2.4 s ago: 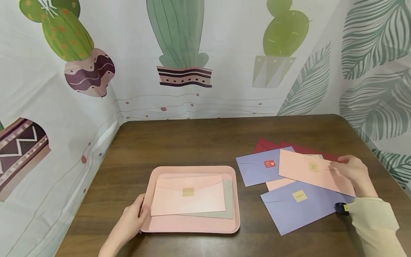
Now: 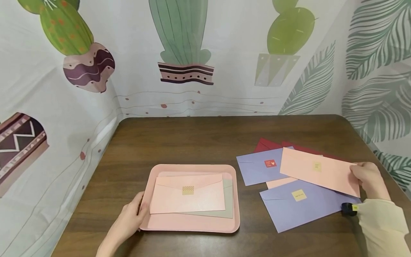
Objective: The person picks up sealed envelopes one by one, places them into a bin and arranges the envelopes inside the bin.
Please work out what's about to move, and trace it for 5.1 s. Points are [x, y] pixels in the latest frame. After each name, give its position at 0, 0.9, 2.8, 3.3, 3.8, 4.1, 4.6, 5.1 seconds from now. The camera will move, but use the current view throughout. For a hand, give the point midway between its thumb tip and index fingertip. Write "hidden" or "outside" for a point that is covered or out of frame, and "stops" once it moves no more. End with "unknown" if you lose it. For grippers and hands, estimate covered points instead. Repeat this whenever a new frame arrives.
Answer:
pink envelope with gold sticker: [319, 171] [320, 171] [312, 170] [310, 170] [307, 171] [304, 172] [303, 172] [301, 172]
right hand: [349, 172] [348, 168] [338, 161] [337, 160] [333, 160] [330, 160] [331, 160] [326, 159]

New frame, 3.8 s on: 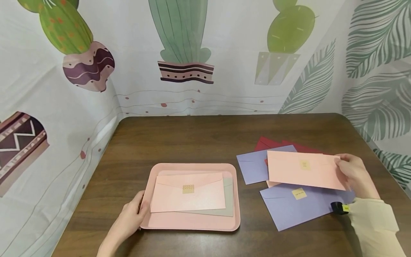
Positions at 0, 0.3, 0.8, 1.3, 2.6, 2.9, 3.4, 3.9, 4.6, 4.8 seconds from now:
pink envelope with gold sticker: [307, 170] [304, 170] [304, 171] [301, 171] hidden [299, 173] [298, 173] [297, 173] stops

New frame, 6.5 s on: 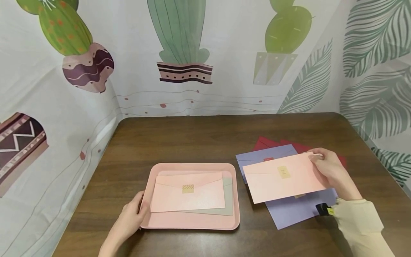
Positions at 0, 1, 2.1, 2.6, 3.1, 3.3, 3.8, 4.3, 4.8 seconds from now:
pink envelope with gold sticker: [285, 177] [280, 179] [275, 180] [273, 180] [269, 180] [267, 180] [264, 180] [261, 181] [258, 180]
right hand: [303, 153] [297, 153] [292, 153] [290, 154] [286, 152] [284, 153] [282, 153] [278, 153] [275, 153]

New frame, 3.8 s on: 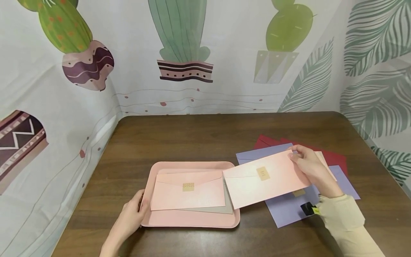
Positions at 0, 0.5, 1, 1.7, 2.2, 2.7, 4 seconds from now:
pink envelope with gold sticker: [265, 179] [262, 180] [258, 179] [251, 178] [247, 178] [244, 180] [228, 183]
right hand: [282, 152] [278, 152] [276, 152] [271, 153] [268, 154] [264, 155] [249, 158]

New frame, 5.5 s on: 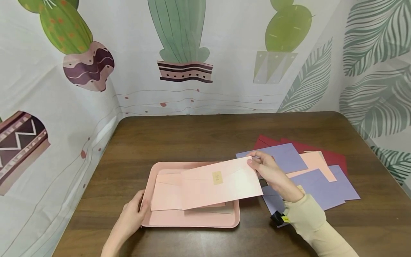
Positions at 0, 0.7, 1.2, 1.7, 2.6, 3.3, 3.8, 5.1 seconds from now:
pink envelope with gold sticker: [219, 183] [214, 184] [211, 184] [208, 184] [201, 187] [196, 188] [192, 189] [191, 189]
right hand: [241, 160] [237, 159] [234, 161] [231, 161] [225, 165] [221, 167] stops

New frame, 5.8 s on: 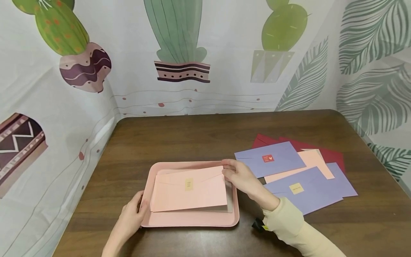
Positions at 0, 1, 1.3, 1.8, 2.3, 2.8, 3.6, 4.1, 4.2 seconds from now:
right hand: [218, 166] [259, 154] [270, 151] [278, 147] [279, 147] [278, 150] [288, 147] [290, 146] [291, 146]

